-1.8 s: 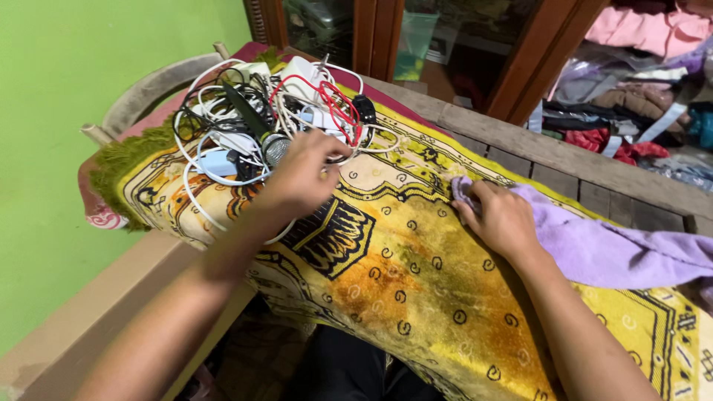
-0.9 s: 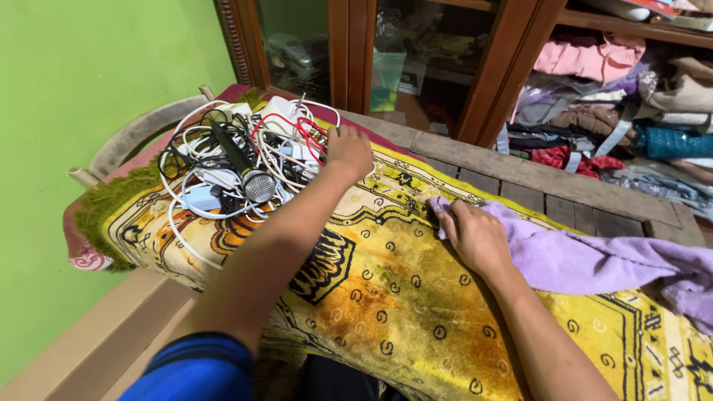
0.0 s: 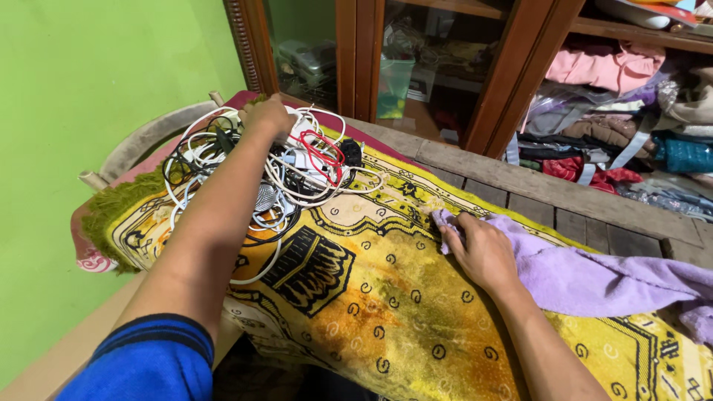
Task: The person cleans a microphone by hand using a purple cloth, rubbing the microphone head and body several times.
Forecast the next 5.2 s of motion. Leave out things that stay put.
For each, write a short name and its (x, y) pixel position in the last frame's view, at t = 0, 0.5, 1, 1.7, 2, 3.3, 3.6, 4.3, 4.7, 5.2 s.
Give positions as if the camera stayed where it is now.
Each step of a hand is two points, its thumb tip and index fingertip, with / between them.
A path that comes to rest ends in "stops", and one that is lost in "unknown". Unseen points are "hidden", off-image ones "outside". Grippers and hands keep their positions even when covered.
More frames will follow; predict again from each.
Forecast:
black corded microphone with silver head: (247, 173) (247, 173) (247, 173) (247, 173) (234, 196) (402, 217) (539, 231) (440, 261) (627, 247) (557, 247)
round white device: (292, 120) (308, 39) (379, 160) (354, 163) (356, 136) (348, 174) stops
tangled bunch of cables and chargers: (265, 169) (272, 172) (244, 162) (231, 171) (236, 176) (230, 177) (240, 175) (237, 186) stops
left hand: (298, 113)/(280, 106) (299, 42)/(286, 6) (374, 164)/(386, 130) (285, 170)/(273, 138) (268, 174)/(252, 134) (331, 203)/(312, 175) (316, 213)/(319, 180) (422, 222)/(411, 206) (298, 208)/(302, 185) (279, 114)/(292, 120)
right hand: (443, 230)/(457, 228) (439, 231)/(453, 226) (409, 218)/(441, 175) (351, 192)/(370, 135) (362, 162)/(374, 106) (415, 167)/(408, 162) (559, 164)/(546, 160) (447, 188)/(445, 192) (704, 184)/(695, 197) (546, 192)/(540, 196)

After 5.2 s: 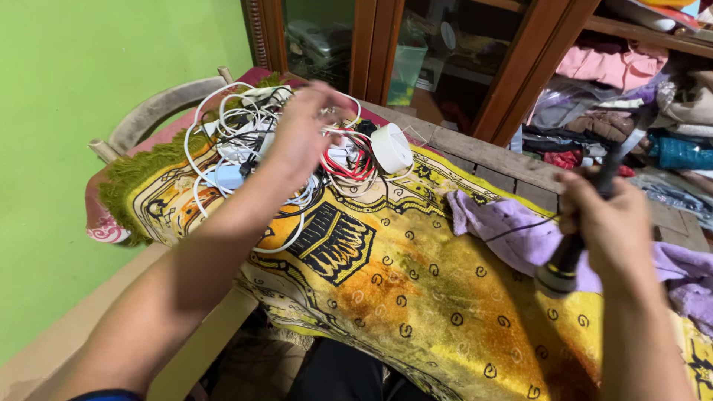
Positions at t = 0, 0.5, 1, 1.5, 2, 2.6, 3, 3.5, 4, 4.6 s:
black corded microphone with silver head: (582, 223) (491, 220) (617, 224) (660, 232) (517, 206) (614, 205) (640, 208) (563, 208) (543, 202) (451, 222)
left hand: (323, 89)/(333, 96) (461, 225)/(442, 229) (374, 179)/(372, 141) (332, 154)/(331, 152) (491, 161)/(487, 147) (314, 143)/(312, 138) (283, 130)/(282, 123) (239, 44)/(233, 39) (293, 47)/(276, 44) (414, 206)/(411, 187)
right hand: (568, 177)/(560, 181) (453, 195)/(456, 206) (684, 182)/(659, 210) outside/(710, 182) (521, 127)/(511, 157) (679, 133)/(662, 154) outside/(709, 185) (584, 152)/(578, 163) (549, 152)/(542, 170) (428, 178)/(427, 194)

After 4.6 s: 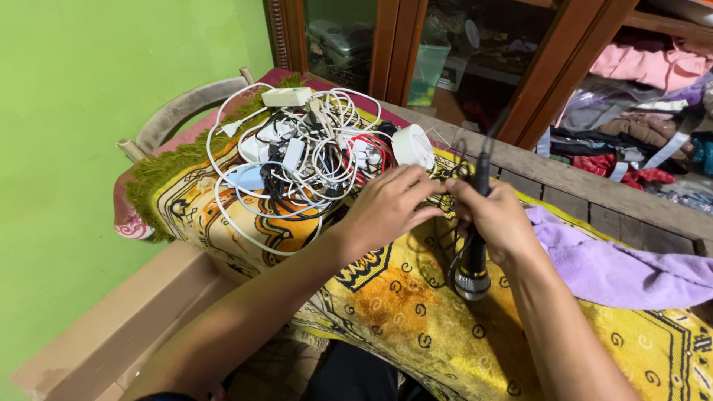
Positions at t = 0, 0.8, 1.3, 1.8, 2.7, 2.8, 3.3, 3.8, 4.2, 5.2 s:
black corded microphone with silver head: (477, 228) (578, 210) (566, 210) (543, 220) (619, 235) (613, 237) (599, 226) (621, 189) (644, 174) (663, 204)
round white device: (412, 148) (412, 148) (412, 148) (412, 148) (409, 129) (399, 122) (374, 108) stops
left hand: (439, 211)/(436, 191) (369, 167)/(367, 144) (372, 179)/(372, 173) (340, 98)/(335, 94) (415, 157)/(427, 132) (407, 148)/(415, 123) (403, 129)/(401, 98) (478, 191)/(478, 188) (494, 103)/(480, 120) (513, 251)/(525, 221)
right hand: (454, 183)/(451, 199) (642, 136)/(613, 159) (607, 142)/(584, 162) (559, 155)/(544, 171) (662, 173)/(656, 191) (655, 175)/(644, 195) (601, 167)/(592, 185) (626, 116)/(621, 139) (656, 111)/(642, 126) (700, 124)/(667, 148)

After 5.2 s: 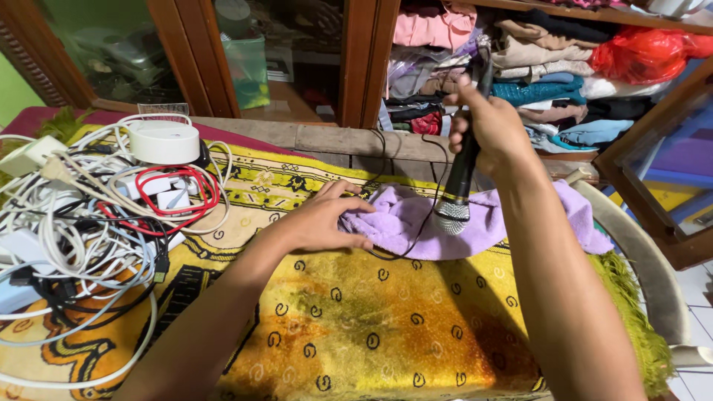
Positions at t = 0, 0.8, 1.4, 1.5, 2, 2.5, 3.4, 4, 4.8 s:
black corded microphone with silver head: (466, 158) (449, 167) (405, 186) (398, 185) (248, 93) (252, 97) (308, 163) (318, 177) (313, 182)
purple cloth: (474, 223) (474, 223) (474, 223) (474, 223) (474, 223) (474, 223) (471, 212) (457, 208) (451, 209)
left hand: (368, 250)/(370, 212) (286, 69)/(256, 46) (370, 180)/(368, 167) (383, 227)/(385, 207) (256, 128)/(251, 110) (253, 127)/(260, 122) (303, 168)/(313, 172) (321, 178)/(337, 184) (325, 181)/(337, 186)
right hand: (465, 79)/(452, 106) (476, 80)/(458, 106) (434, 109)/(415, 132) (425, 110)/(406, 135) (314, 177)/(324, 140) (346, 92)/(344, 88) (387, 191)/(380, 194) (347, 224)/(337, 201) (338, 223)/(334, 189)

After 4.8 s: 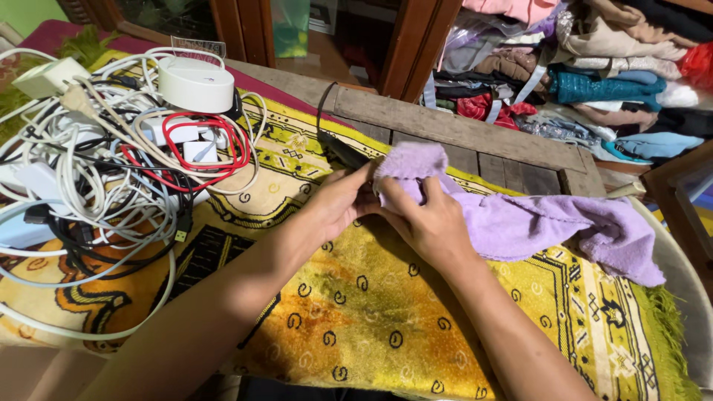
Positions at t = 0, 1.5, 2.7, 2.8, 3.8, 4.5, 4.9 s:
black corded microphone with silver head: (359, 162) (367, 172) (380, 159) (383, 151) (413, 178) (432, 144) (420, 143)
purple cloth: (513, 221) (530, 227) stops
left hand: (373, 163)/(384, 170) (381, 165)/(394, 173) (395, 174)/(393, 167) (388, 168)/(388, 162) (388, 185)/(407, 163) (398, 163)/(397, 166) (378, 161)/(387, 168)
right hand: (382, 213)/(387, 177) (387, 206)/(405, 173) (431, 176)/(415, 189) (407, 191)/(411, 183) (441, 172)/(427, 152) (415, 183)/(409, 159) (461, 171)/(431, 153)

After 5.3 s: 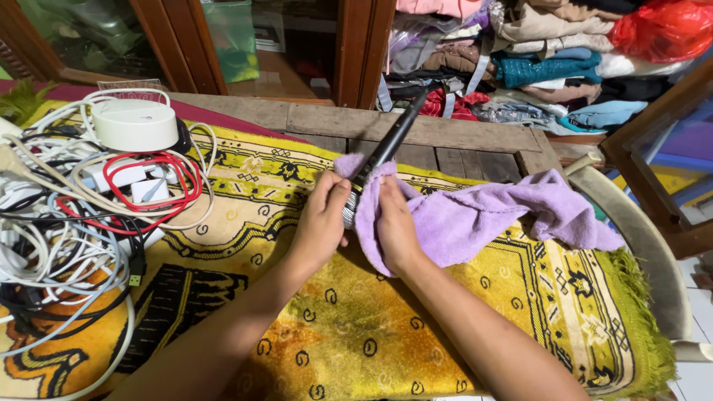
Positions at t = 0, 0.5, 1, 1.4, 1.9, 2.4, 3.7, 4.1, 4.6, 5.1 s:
black corded microphone with silver head: (378, 158) (392, 168) (404, 188) (411, 188) (391, 184) (392, 175) (395, 205) (405, 205) (389, 179) (361, 160)
purple cloth: (477, 216) (475, 215) (487, 212) (487, 212) (488, 220) (484, 215) (489, 214) (494, 210) (478, 220) (478, 223)
left hand: (342, 189)/(344, 199) (366, 197)/(357, 194) (365, 203)/(362, 203) (388, 216)/(376, 209) (344, 199)/(359, 204) (359, 198)/(352, 196) (347, 206)/(355, 206) (374, 204)/(379, 211) (371, 204)/(356, 198) (340, 182)/(338, 178)
right hand: (385, 185)/(374, 172) (387, 173)/(382, 178) (426, 164)/(408, 168) (437, 155)/(425, 158) (377, 181)/(383, 188) (384, 175)/(382, 179) (427, 161)/(412, 166) (453, 146)/(438, 157) (389, 169)/(378, 179) (352, 196)/(358, 177)

